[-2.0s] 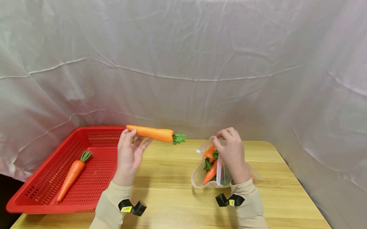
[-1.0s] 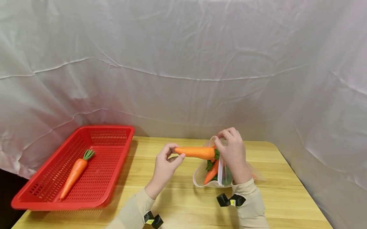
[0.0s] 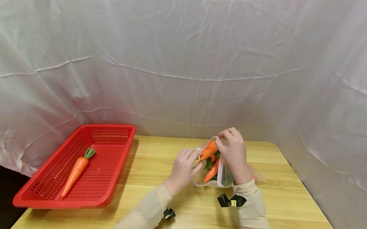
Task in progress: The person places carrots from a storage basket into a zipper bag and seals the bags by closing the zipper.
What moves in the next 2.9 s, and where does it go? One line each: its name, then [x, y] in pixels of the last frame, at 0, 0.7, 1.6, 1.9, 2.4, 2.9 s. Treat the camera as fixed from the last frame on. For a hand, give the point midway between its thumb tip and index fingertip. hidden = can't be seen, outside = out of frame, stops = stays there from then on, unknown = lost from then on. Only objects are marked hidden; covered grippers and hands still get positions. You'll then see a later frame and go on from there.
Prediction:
left hand: [204, 157] [207, 155] [207, 153] [202, 155] [185, 156] [161, 150]

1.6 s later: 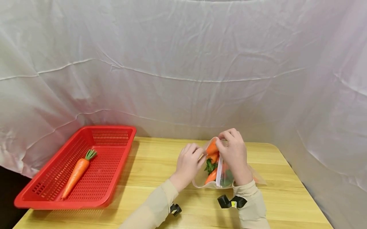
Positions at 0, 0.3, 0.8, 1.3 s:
left hand: [207, 154] [202, 156] [185, 157] [161, 151]

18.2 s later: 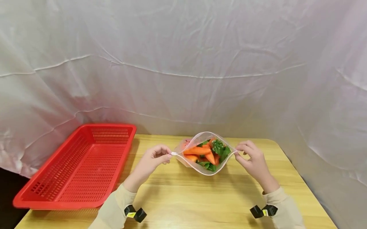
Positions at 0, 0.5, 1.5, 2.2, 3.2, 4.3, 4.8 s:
clear zipper bag with carrots: [204, 153] [203, 156] [203, 160] [202, 161] [203, 162] [205, 162] [205, 160]
left hand: [172, 155] [176, 162] [184, 167] [185, 168] [186, 174] [187, 179] [183, 175]
right hand: [235, 152] [234, 155] [236, 156] [217, 174] [185, 184] [196, 179] [200, 174]

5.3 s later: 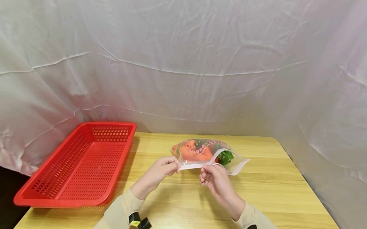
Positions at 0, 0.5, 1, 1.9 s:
left hand: [179, 170] [176, 166] [173, 165] [171, 162]
right hand: [204, 168] [207, 165] [210, 162] [212, 161]

